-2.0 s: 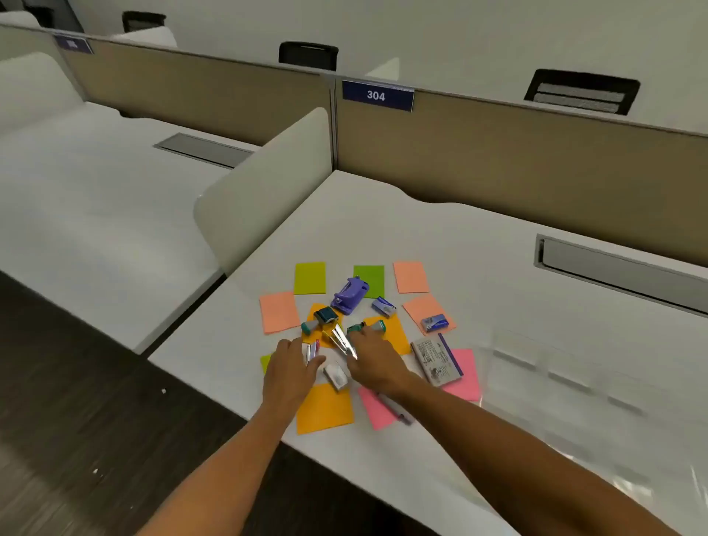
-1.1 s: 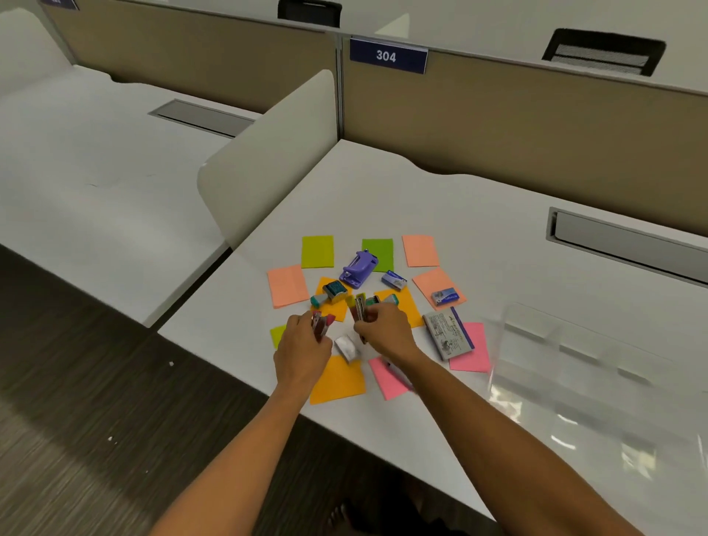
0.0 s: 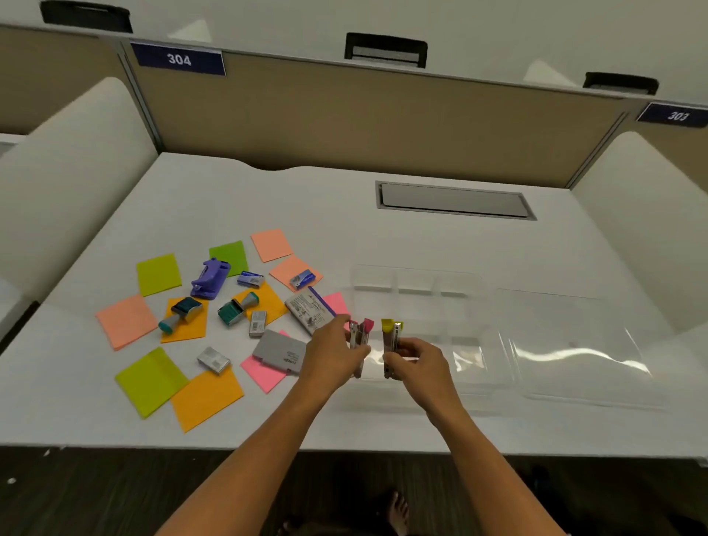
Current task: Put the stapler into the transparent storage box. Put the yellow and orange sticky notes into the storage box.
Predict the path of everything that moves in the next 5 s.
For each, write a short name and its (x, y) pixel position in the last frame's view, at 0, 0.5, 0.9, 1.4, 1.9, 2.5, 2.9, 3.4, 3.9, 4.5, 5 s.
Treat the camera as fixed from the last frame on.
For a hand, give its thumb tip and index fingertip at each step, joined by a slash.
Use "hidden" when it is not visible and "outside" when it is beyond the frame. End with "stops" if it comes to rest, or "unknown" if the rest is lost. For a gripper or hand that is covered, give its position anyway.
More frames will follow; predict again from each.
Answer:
pink and silver stapler: (361, 343) (376, 338) (382, 342) (371, 357) stops
yellow and silver stapler: (391, 344) (401, 330) (397, 334) (388, 337) (376, 345) (362, 349) stops
yellow-green sticky note pad: (150, 381) (150, 381) (150, 381) (150, 381) (150, 381) (150, 381) (150, 381) (150, 381) (164, 375) (164, 384) (166, 394)
small white and blue box: (214, 360) (214, 360) (214, 360) (214, 360) (214, 360) (214, 360) (214, 360) (214, 360) (214, 360) (233, 348) (233, 349)
left hand: (369, 343)/(351, 317) (377, 355)/(366, 337) (380, 356)/(373, 341) (360, 341)/(351, 318) (354, 333)/(350, 313) (353, 328)/(344, 307) (313, 338)/(302, 323) (233, 385)/(216, 362) (173, 386)/(145, 361) (172, 387)/(133, 351) (154, 381)/(142, 376)
right hand: (386, 354)/(385, 343) (401, 346)/(402, 339) (399, 348)/(401, 346) (389, 344)/(392, 348) (376, 346)/(379, 350) (359, 334)/(362, 323) (312, 334)/(314, 314) (263, 360)/(265, 332) (208, 414)/(191, 381) (207, 421)/(201, 372) (205, 421)/(207, 372)

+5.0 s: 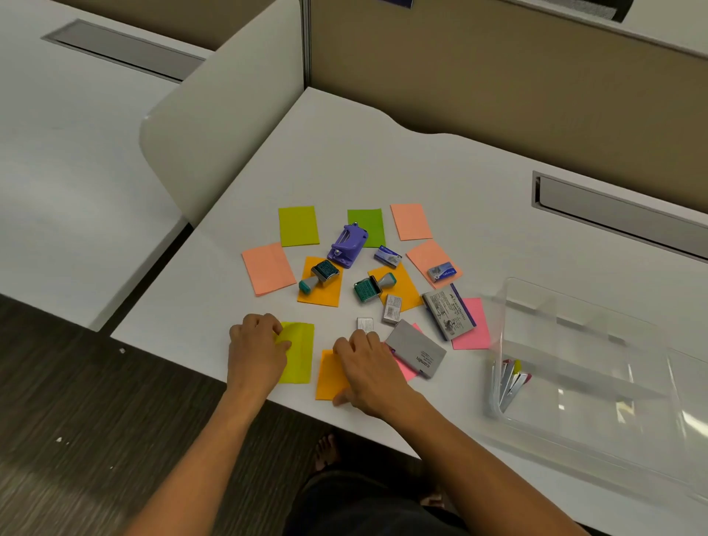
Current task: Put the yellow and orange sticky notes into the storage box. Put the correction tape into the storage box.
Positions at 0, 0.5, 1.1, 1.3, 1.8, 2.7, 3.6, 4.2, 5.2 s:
yellow-green sticky note pad: (291, 353) (305, 342) (438, 342) (495, 359) (564, 389) (593, 405) (585, 417) (575, 410) (575, 410)
orange sticky note pad: (333, 375) (374, 376) (523, 400) (588, 413) (657, 429) (689, 453) (689, 453) hidden hidden
left hand: (287, 340)/(278, 332) (297, 324)/(287, 314) (425, 327)/(431, 321) (482, 340)/(491, 334) (551, 372)/(566, 362) (585, 392)/(591, 383) (571, 399)/(569, 380) (526, 382)/(514, 357) (375, 344)/(368, 307)
right hand: (331, 397)/(339, 348) (363, 358)/(369, 344) (503, 367)/(501, 352) (567, 378)/(563, 367) (625, 395)/(621, 381) (614, 399)/(607, 371) (640, 403)/(628, 384) (560, 376)/(552, 356) (385, 326)/(386, 288)

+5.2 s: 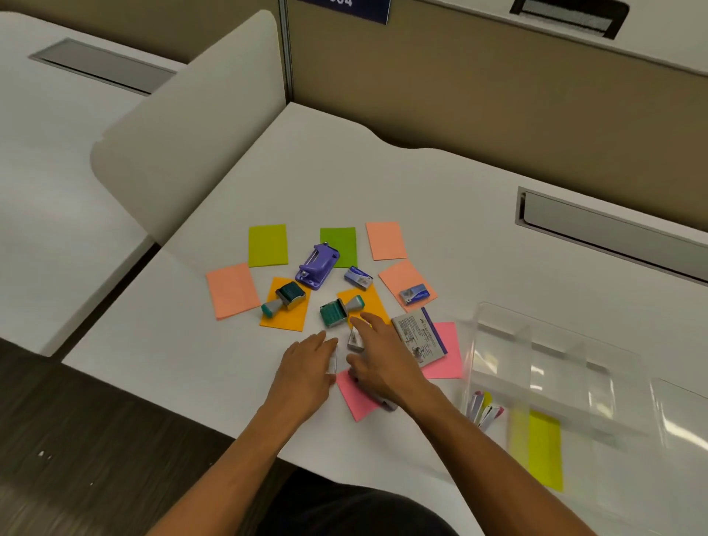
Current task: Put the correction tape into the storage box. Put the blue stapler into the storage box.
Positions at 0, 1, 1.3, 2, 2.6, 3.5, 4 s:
small white and blue box: (332, 358) (378, 337) (438, 341) (492, 356) (483, 357) stops
small white and blue box: (356, 338) (405, 328) (473, 341) (511, 360) (501, 361) (497, 358) (495, 356)
left hand: (338, 372)/(333, 331) (388, 345)/(378, 314) (446, 351)/(439, 319) (493, 373)/(496, 344) (488, 367)/(484, 337) (397, 310)/(389, 281) (386, 292)/(375, 260)
right hand: (348, 353)/(351, 312) (392, 335)/(407, 306) (462, 350)/(479, 321) (502, 368)/(516, 333) (489, 358)/(496, 330) (426, 318)/(432, 289) (391, 299)/(415, 266)

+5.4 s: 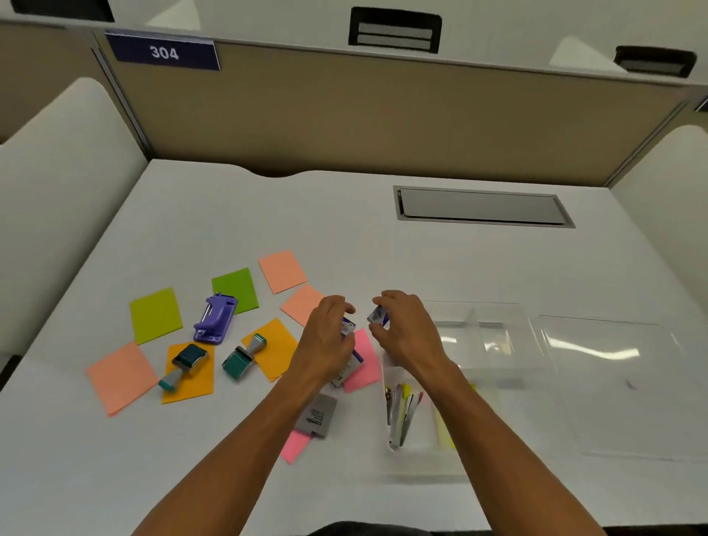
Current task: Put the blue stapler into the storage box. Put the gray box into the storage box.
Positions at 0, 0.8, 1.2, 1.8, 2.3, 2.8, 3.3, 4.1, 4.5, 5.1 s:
small blue and white box: (347, 326) (410, 336) (404, 336) (393, 333) stops
small blue and white box: (378, 316) (424, 336) (418, 340) (414, 331) stops
flat gray box: (315, 413) (315, 413) (315, 413) (315, 413) (315, 413) (308, 407) (311, 408) (335, 365) (381, 348) (414, 351)
printed gray box with blue edge: (348, 366) (348, 366) (348, 366) (348, 366) (348, 366) (328, 351) (325, 353) (411, 311) (466, 319) (480, 335)
left hand: (350, 332)/(354, 313) (417, 349)/(420, 326) (410, 342)/(418, 315) (403, 346)/(401, 324) (345, 380)/(330, 357) (341, 409)/(270, 368) (338, 416)/(285, 364) (356, 384)/(314, 332) (399, 371)/(364, 314) (428, 374)/(393, 312)
right hand: (372, 323)/(374, 303) (421, 351)/(423, 301) (412, 350)/(413, 306) (397, 348)/(400, 309) (355, 366)/(349, 333) (323, 378)/(328, 333) (324, 378)/(325, 311) (390, 330)/(419, 284) (436, 337)/(469, 292) (439, 346)/(462, 322)

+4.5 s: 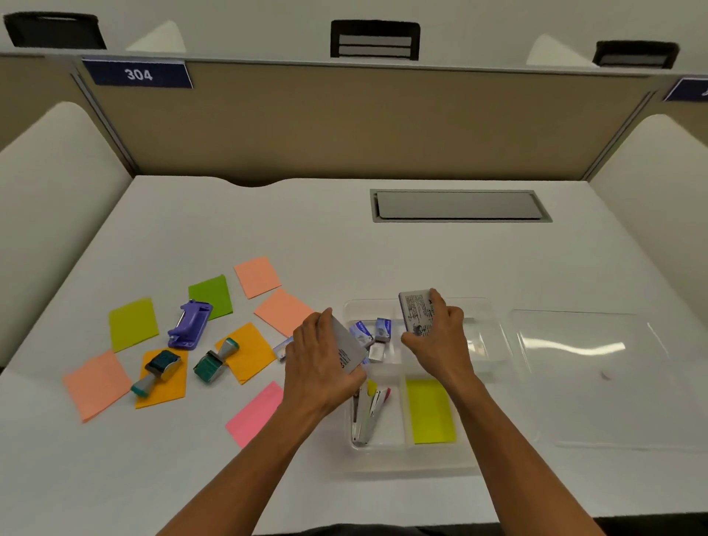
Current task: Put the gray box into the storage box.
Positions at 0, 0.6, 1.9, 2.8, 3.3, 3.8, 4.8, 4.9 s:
flat gray box: (342, 345) (371, 347) (395, 338) (431, 333) (430, 342) (426, 336) stops
printed gray box with blue edge: (417, 313) (422, 329) (419, 333) (412, 341) stops
left hand: (362, 367)/(328, 313) (391, 369)/(356, 310) (413, 364)/(384, 304) (440, 362)/(435, 302) (425, 360)/(426, 318) (424, 347)/(419, 315) (241, 376)/(224, 347) (228, 379)/(209, 352)
right hand: (402, 333)/(434, 288) (407, 343)/(432, 318) (433, 333)/(435, 308) (486, 339)/(498, 317) (480, 334)/(492, 314) (454, 329)/(467, 304) (283, 364)/(279, 328) (275, 366)/(272, 331)

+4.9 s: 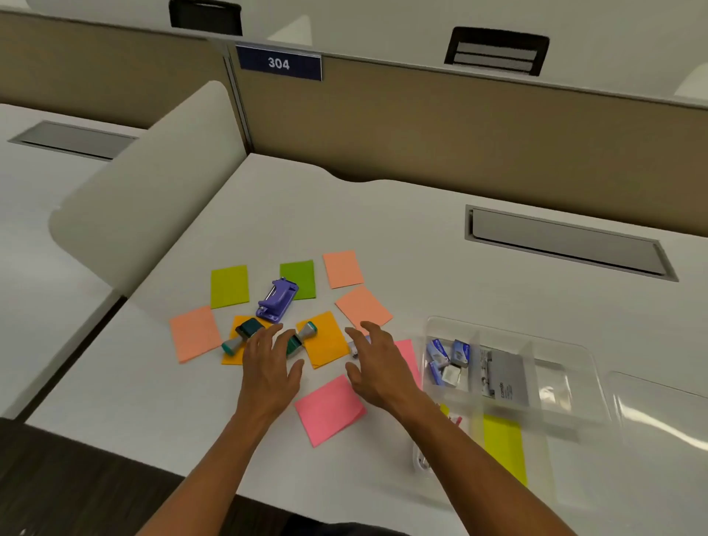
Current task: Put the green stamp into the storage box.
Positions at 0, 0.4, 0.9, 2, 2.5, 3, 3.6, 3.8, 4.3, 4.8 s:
small blue and white box: (355, 346) (359, 341) (377, 332) (456, 369) (458, 372) (461, 376) (461, 376) (461, 376) (461, 376) hidden
green stamp with gray handle: (299, 338) (298, 337) (307, 329) (421, 353) (497, 380) (572, 421) (582, 447) (580, 450) (581, 456) (602, 486)
left hand: (301, 362)/(289, 332) (306, 352)/(291, 322) (310, 341)/(301, 315) (425, 370)/(413, 332) (493, 398)/(487, 353) (561, 437)/(559, 383) (581, 489)/(559, 400) (573, 489)/(556, 400) (580, 492)/(553, 399) (526, 445)/(504, 366)
right hand: (347, 362)/(349, 327) (346, 359)/(349, 336) (367, 341)/(365, 326) (447, 369)/(458, 350) (499, 391)/(509, 360) (574, 435)/(585, 412) (576, 464)/(596, 444) (573, 463)/(591, 445) (566, 453)/(578, 438) (510, 406)/(539, 375)

